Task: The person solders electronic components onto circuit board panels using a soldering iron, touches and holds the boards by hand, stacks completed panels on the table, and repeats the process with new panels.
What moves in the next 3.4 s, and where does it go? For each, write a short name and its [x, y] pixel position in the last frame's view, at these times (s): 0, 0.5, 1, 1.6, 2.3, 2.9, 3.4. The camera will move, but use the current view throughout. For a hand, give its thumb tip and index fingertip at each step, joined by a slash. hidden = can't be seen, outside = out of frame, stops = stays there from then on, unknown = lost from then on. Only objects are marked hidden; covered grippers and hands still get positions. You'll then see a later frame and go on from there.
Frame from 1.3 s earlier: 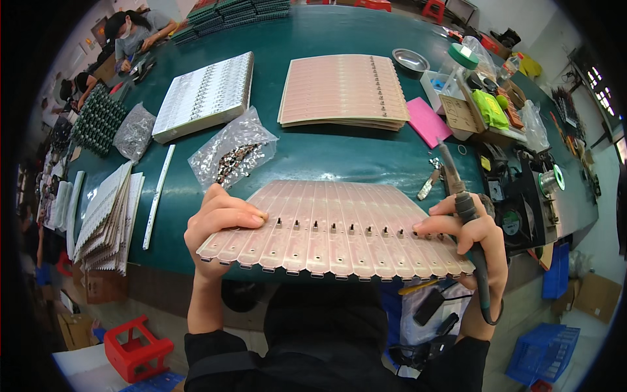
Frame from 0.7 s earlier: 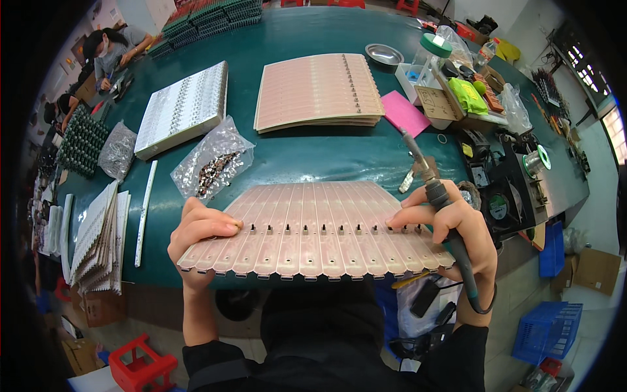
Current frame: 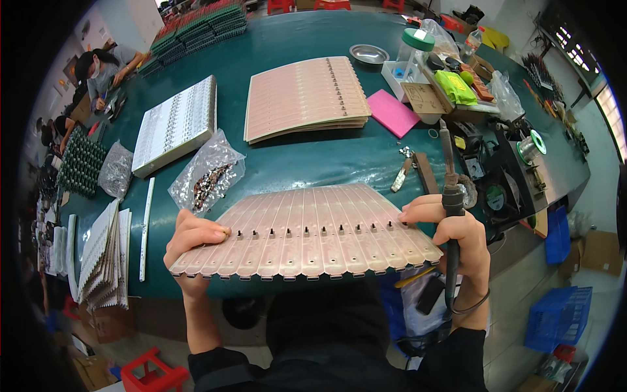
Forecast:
LED circuit board panel with pink back: [307, 229] [305, 228] [305, 230] [303, 228] [279, 233] [284, 137] [310, 224]
soldering iron: [453, 201] [432, 195] [419, 195] [425, 189] [415, 231] [481, 238] [430, 218]
left hand: [225, 260]/[219, 234] [222, 262]/[215, 233] [221, 259]/[216, 235] [223, 259]/[217, 232] [243, 253]/[220, 216] [270, 261]/[276, 240] [240, 216]/[251, 214]
right hand: [419, 255]/[437, 239] [400, 264]/[427, 239] [405, 260]/[419, 236] [402, 261]/[425, 233] [389, 262]/[389, 273] [447, 209]/[482, 225] [422, 219]/[425, 219]

